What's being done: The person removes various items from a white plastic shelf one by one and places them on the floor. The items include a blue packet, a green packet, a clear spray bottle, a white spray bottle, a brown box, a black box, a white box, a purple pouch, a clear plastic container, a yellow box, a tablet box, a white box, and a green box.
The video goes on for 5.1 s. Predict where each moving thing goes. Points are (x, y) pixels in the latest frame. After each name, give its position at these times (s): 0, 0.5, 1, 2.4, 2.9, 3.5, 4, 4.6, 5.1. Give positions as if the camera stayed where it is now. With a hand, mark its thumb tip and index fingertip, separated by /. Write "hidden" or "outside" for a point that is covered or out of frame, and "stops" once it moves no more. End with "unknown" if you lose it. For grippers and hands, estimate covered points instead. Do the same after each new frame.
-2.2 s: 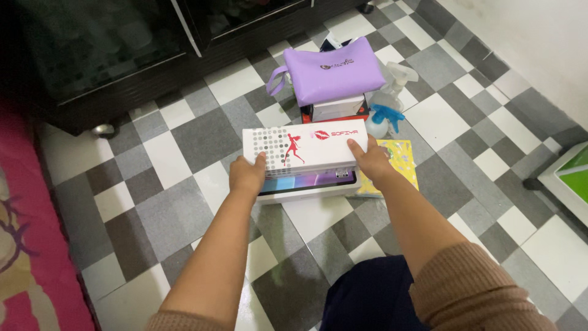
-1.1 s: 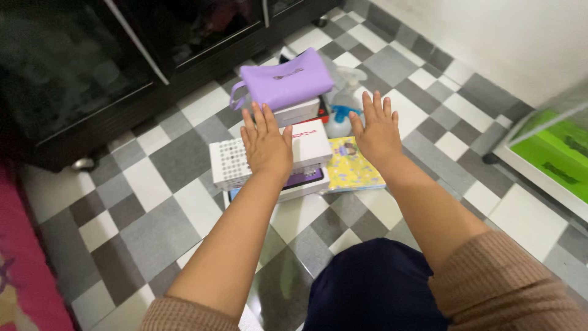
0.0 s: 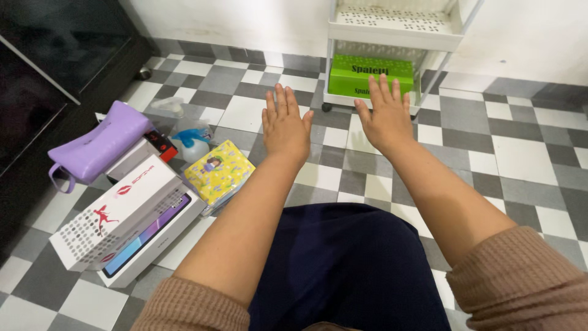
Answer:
green Spaletti box: (371, 76) (371, 76) (371, 76) (364, 95) (370, 91) (373, 95) (377, 96) (373, 94) (374, 116)
left hand: (310, 113)/(286, 88) (341, 112)/(324, 88) (352, 102)/(337, 79) (340, 77)/(316, 79) (343, 58)/(321, 63) (345, 71)/(323, 74) (344, 85)/(326, 86) (343, 85)/(331, 77) (342, 106)/(330, 99)
right hand: (356, 102)/(373, 77) (387, 106)/(403, 85) (391, 105)/(404, 88) (413, 76)/(413, 84) (421, 69)/(423, 78) (424, 86)/(430, 90) (422, 89)/(428, 94) (417, 91)/(423, 87) (416, 113)/(423, 111)

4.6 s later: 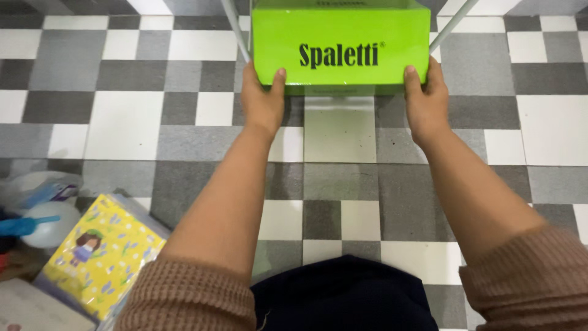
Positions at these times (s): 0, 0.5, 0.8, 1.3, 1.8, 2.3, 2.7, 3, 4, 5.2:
green Spaletti box: (340, 50) (342, 95) (333, 123) (323, 92) (318, 101) (253, 153) outside hidden outside hidden
left hand: (282, 72)/(260, 57) (286, 114)/(266, 99) (282, 136)/(263, 121) (277, 107)/(260, 97) (274, 120)/(266, 109) (217, 152)/(214, 125) (19, 262)/(35, 214) outside outside (111, 189)/outside
right hand: (411, 70)/(420, 55) (409, 113)/(420, 99) (398, 133)/(409, 118) (387, 105)/(395, 95) (390, 103)/(393, 92) (369, 114)/(374, 89) (217, 163)/(227, 116) outside/(5, 205) outside (349, 139)/(406, 10)

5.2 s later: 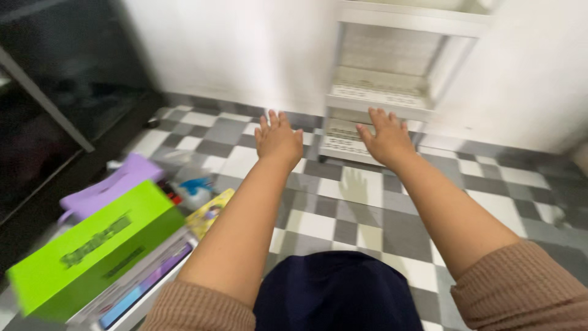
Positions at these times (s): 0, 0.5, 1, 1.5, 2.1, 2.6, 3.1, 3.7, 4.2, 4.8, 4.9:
left hand: (300, 132)/(279, 112) (360, 113)/(344, 93) (405, 13)/outside outside outside outside outside outside outside outside outside
right hand: (359, 128)/(372, 110) (417, 118)/(433, 99) (479, 22)/(499, 1) outside outside outside outside outside outside outside outside

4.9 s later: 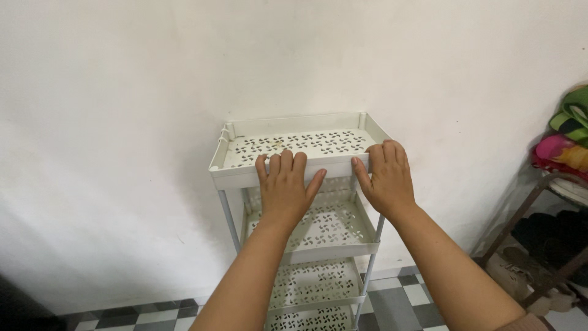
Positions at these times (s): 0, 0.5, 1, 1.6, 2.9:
thin white cord: (224, 134) (224, 134) (224, 134) (224, 134) (273, 132)
left hand: (323, 173)/(302, 164) (321, 171)/(300, 162) (315, 172)/(299, 159) (218, 117)/(223, 130) (262, 109)/(278, 128)
right hand: (355, 162)/(368, 154) (353, 160)/(366, 153) (351, 161)/(365, 153) (251, 124)/(260, 111) (286, 112)/(279, 119)

